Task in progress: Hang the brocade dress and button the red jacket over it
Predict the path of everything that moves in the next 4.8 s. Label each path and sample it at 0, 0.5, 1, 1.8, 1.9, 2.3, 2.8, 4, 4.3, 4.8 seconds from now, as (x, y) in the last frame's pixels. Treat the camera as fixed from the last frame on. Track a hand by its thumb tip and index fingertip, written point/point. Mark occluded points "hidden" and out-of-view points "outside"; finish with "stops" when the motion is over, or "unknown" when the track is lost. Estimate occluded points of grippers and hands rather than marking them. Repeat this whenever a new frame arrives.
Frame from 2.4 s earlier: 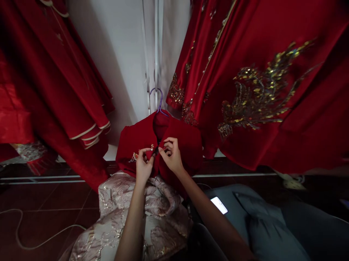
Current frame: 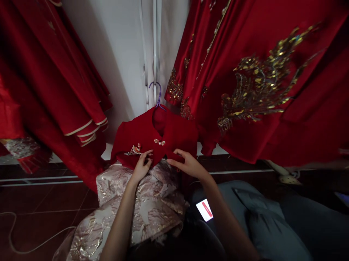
left hand: (152, 162)/(153, 153) (161, 156)/(164, 154) (142, 153)/(142, 150) (149, 155)/(146, 149) (149, 154)/(146, 149) (150, 152)/(147, 147) (149, 152)/(147, 147) (143, 158)/(139, 158) (154, 179)/(152, 179) (146, 160)/(145, 155)
right hand: (170, 162)/(171, 161) (169, 161)/(169, 153) (169, 160)/(166, 153) (164, 161)/(164, 160) (164, 162)/(164, 160) (156, 148)/(155, 144) (155, 148)/(152, 147) (169, 166)/(168, 163) (176, 177)/(170, 171) (173, 172)/(176, 166)

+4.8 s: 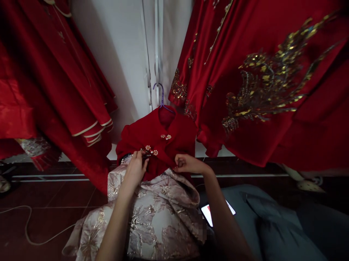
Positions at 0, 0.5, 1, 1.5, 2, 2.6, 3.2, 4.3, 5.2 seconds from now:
left hand: (148, 160)/(147, 155) (145, 154)/(140, 152) (139, 142)/(138, 140) (156, 158)/(160, 157) (154, 157)/(157, 160) (150, 163)/(152, 161) (154, 165)/(150, 159) (151, 164)/(151, 161) (154, 165)/(153, 160)
right hand: (176, 172)/(178, 166) (175, 171)/(177, 164) (172, 165)/(175, 159) (175, 155)/(176, 151) (173, 156)/(174, 152) (162, 164)/(156, 159) (157, 158)/(153, 151) (154, 159)/(150, 156) (160, 158)/(159, 156)

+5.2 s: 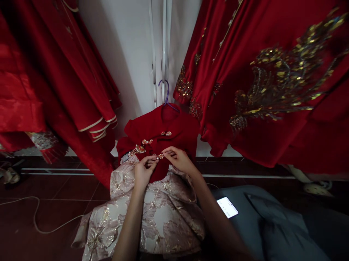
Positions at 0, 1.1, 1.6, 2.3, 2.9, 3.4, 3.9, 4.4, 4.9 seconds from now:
red jacket with jeweled clasps: (162, 141) (163, 140) (165, 139) (162, 141) (167, 141) (169, 139) (169, 140) (158, 138) (150, 143)
left hand: (158, 162)/(157, 158) (155, 154)/(154, 153) (151, 144)/(153, 143) (149, 147)/(152, 145) (171, 138)/(170, 136) (170, 136)/(169, 135) (168, 135)/(169, 133) (135, 129)/(130, 114) (127, 127)/(128, 126)
right hand: (165, 155)/(163, 153) (164, 161)/(163, 158) (173, 162)/(170, 161) (169, 168)/(165, 167) (180, 181)/(175, 181) (177, 181)/(173, 180) (173, 126)/(170, 123) (176, 122)/(191, 118) (185, 119)/(190, 123)

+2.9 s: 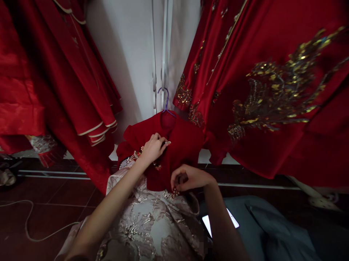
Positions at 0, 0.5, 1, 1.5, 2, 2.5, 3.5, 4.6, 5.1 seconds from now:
red jacket with jeweled clasps: (165, 149) (167, 147) (166, 148) (156, 144) (148, 150) (146, 155) (138, 168) stops
pale pink brocade dress: (149, 220) (149, 220) (149, 220) (149, 220) (149, 220) (151, 200) (155, 197) (163, 203) (156, 201)
left hand: (169, 145)/(168, 142) (169, 142)/(168, 142) (166, 141)/(167, 139) (134, 134)/(130, 119) (126, 132)/(127, 131) unknown
right hand: (177, 190)/(172, 189) (174, 189)/(170, 189) (171, 133)/(169, 130) (175, 128)/(190, 124) (184, 126)/(189, 130) (201, 129)/(196, 129) (215, 138)/(214, 137) (214, 136)/(212, 135) (228, 128)/(229, 127)

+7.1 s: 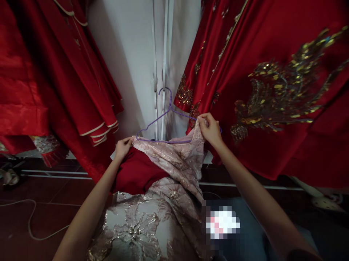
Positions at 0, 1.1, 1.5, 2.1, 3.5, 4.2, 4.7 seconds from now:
red jacket with jeweled clasps: (136, 172) (136, 172) (136, 172) (136, 172) (130, 170) (143, 160) (137, 155)
left hand: (133, 140)/(133, 138) (131, 137)/(131, 136) (128, 139)/(128, 138) (128, 139)/(128, 137) (127, 149)/(125, 152) (156, 113)/(153, 117) (148, 118)/(148, 124)
right hand: (199, 119)/(198, 119) (198, 119)/(197, 119) (198, 119)/(197, 120) (199, 119)/(198, 120) (195, 123)/(195, 125) (189, 132)/(191, 134) (165, 135)/(165, 135)

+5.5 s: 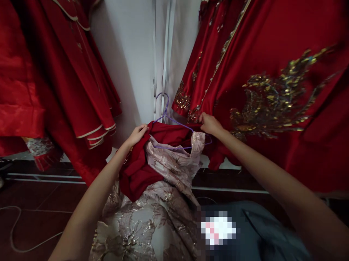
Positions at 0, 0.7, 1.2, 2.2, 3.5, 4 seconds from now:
red jacket with jeweled clasps: (145, 154) (144, 154) (144, 153) (153, 148) (162, 146) (161, 146)
left hand: (148, 127)/(145, 133) (146, 135)/(145, 134) (144, 135)/(143, 134) (148, 140)/(148, 136) (165, 155)/(165, 153) (165, 155)/(165, 154)
right hand: (204, 127)/(199, 123) (207, 138)/(208, 138) (227, 150)/(222, 144) (191, 144)/(195, 146) (168, 152)/(166, 148) (168, 153)/(167, 149)

